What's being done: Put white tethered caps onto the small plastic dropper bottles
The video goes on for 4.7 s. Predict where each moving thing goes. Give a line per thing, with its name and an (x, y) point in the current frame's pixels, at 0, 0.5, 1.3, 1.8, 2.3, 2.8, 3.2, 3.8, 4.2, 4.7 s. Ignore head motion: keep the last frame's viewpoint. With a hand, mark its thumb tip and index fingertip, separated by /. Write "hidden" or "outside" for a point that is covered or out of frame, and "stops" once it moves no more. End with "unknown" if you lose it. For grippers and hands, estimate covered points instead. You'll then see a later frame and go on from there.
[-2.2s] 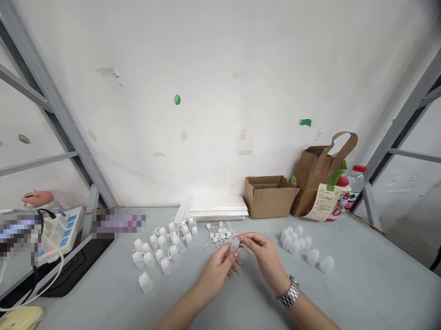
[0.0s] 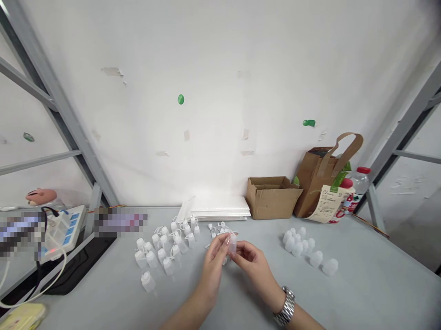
right hand: (230, 251)/(227, 248) (234, 254)/(229, 253) (233, 251)/(232, 265) (235, 248)/(238, 267) (232, 248)/(234, 264) (236, 249)/(234, 267) (237, 251)/(232, 260) (231, 252)/(232, 254) stops

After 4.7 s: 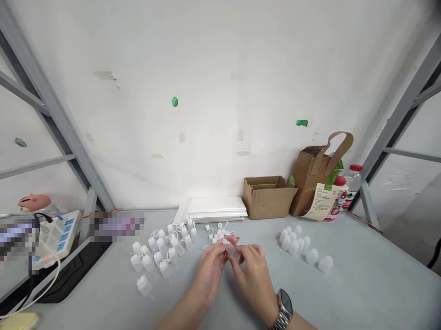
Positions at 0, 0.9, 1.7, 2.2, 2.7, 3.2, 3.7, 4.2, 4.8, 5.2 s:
small translucent dropper bottle: (231, 250) (228, 250) (229, 249) (229, 248) (231, 242) (216, 237) (209, 234) (231, 242) (233, 250) (233, 254)
thin white cap tether: (225, 236) (223, 241) (224, 234) (225, 235) (225, 234) (209, 230) (204, 227) (236, 239) (238, 246) (238, 250)
white nozzle cap: (221, 261) (221, 261) (221, 261) (221, 261) (221, 261) (221, 261) (221, 261) (240, 239) (243, 245) (243, 250)
left hand: (225, 243)/(233, 238) (225, 245)/(232, 237) (222, 245)/(231, 234) (223, 241)/(233, 234) (220, 235)/(221, 231) (215, 230)/(219, 230) (210, 229)/(211, 227) (229, 249)/(232, 238) (234, 253)/(240, 245) (236, 255)/(242, 254)
right hand: (232, 254)/(232, 255) (234, 254)/(232, 260) (224, 255)/(229, 259) (225, 255)/(228, 259) (229, 249)/(228, 252) (230, 246)/(224, 251) (222, 262)/(218, 262) (240, 239)/(238, 237) (243, 245)/(240, 243) (245, 250)/(239, 248)

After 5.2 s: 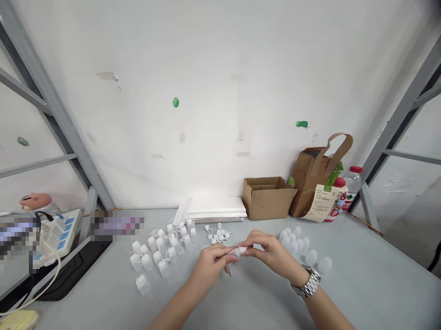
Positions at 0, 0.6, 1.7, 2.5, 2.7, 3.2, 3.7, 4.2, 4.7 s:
small translucent dropper bottle: (232, 254) (231, 256) (227, 248) (228, 248) (228, 247) (226, 245) (228, 246) stops
thin white cap tether: (237, 250) (238, 240) (238, 238) (235, 240) (241, 233) (241, 230) (238, 229) (235, 233) (234, 237)
white nozzle cap: (242, 250) (243, 253) (236, 249) (237, 244) (238, 243) (237, 241) (239, 243) stops
left hand: (235, 255)/(241, 255) (232, 264)/(215, 221) (225, 248)/(233, 242) (231, 253)/(232, 248) (231, 249)/(229, 244) (229, 244)/(226, 244) (231, 246)/(228, 247) (233, 246)/(229, 249) (232, 246)/(231, 252)
right hand: (243, 251)/(238, 248) (242, 253)/(240, 254) (237, 250)/(239, 255) (238, 240)/(239, 242) (239, 240)/(242, 243) (238, 241)/(238, 240) (239, 243)/(239, 245) (240, 243)/(237, 248) (244, 232)/(244, 254)

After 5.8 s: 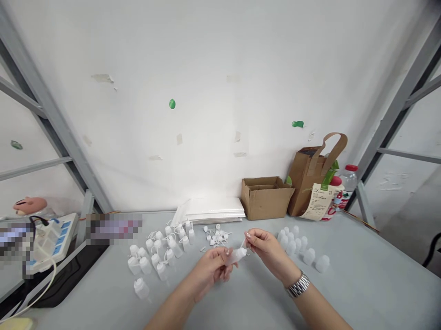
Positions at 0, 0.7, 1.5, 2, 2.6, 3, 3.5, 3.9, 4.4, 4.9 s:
small translucent dropper bottle: (234, 257) (224, 243) (230, 249) (230, 249) (231, 250) (231, 250) (231, 250) (233, 253) (235, 255) (232, 250)
thin white cap tether: (245, 241) (232, 234) (243, 247) (243, 248) (244, 248) (244, 248) (244, 248) (244, 244) (244, 245) (244, 239)
white nozzle cap: (242, 252) (230, 236) (237, 244) (237, 243) (237, 244) (238, 244) (237, 244) (238, 246) (239, 249) (237, 243)
left hand: (231, 245)/(235, 264) (223, 238)/(226, 251) (227, 239)/(231, 255) (228, 240)/(231, 256) (229, 241)/(232, 258) (229, 241)/(232, 258) (228, 241)/(232, 257) (231, 244)/(234, 261) (231, 246)/(236, 263) (229, 241)/(235, 258)
right hand: (246, 233)/(249, 246) (249, 229)/(245, 232) (245, 232)/(244, 242) (246, 231)/(245, 241) (246, 230)/(244, 239) (246, 231)/(243, 239) (246, 231)/(243, 242) (244, 233)/(243, 243) (242, 236)/(243, 247) (248, 231)/(241, 231)

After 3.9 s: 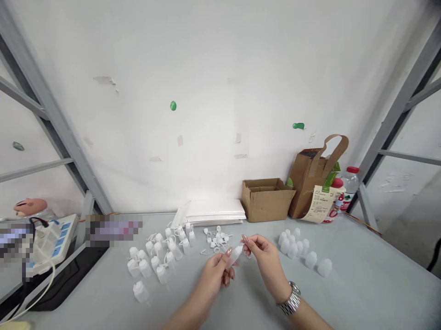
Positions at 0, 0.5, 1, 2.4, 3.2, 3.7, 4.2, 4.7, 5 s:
small translucent dropper bottle: (234, 256) (236, 258) (233, 253) (234, 255) (183, 262) stops
thin white cap tether: (245, 247) (245, 248) (245, 242) (243, 245) (185, 249) (181, 256) stops
white nozzle cap: (239, 249) (240, 252) (238, 246) (239, 247) (185, 253) (180, 259) stops
left hand: (231, 247)/(235, 265) (232, 249)/(236, 267) (229, 243)/(236, 261) (228, 244)/(236, 261) (241, 280)/(250, 265) unknown
right hand: (246, 236)/(244, 246) (243, 239)/(244, 250) (249, 234)/(242, 234) (243, 243)/(243, 244) (187, 244)/(188, 252) (179, 256)/(182, 259) (225, 234)/(222, 230) (293, 242)/(294, 241) (293, 241)/(295, 246)

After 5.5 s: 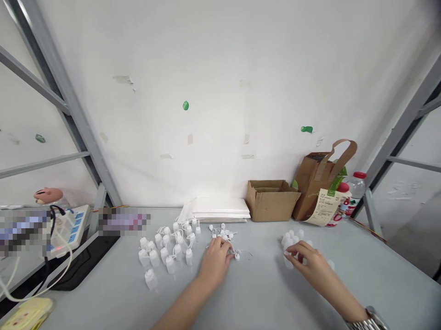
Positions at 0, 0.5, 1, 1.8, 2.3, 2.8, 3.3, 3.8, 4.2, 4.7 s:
small translucent dropper bottle: (292, 258) (282, 260) (233, 242) (237, 245) (236, 245) (234, 245) (233, 247) (233, 244) (232, 248) (233, 249)
thin white cap tether: (226, 243) (227, 240) (224, 233) (232, 235) (230, 235) (228, 235) (228, 236) (227, 228) (228, 236) (230, 237)
left hand: (231, 255)/(235, 252) (230, 241)/(228, 246) (228, 235)/(223, 231) (230, 237)/(227, 235) (232, 241)/(235, 233) (228, 239)/(235, 234) (228, 242)/(236, 239) (227, 240)/(236, 235) (230, 242)/(236, 241) (228, 240)/(237, 237)
right hand: (286, 251)/(287, 256) (278, 260)/(278, 259) (233, 247)/(232, 247) (234, 246)/(233, 245) (235, 247)/(230, 240) (235, 250)/(232, 244) (233, 252)/(229, 254) (232, 246)/(234, 263) (230, 251)/(233, 267) (234, 249)/(238, 266)

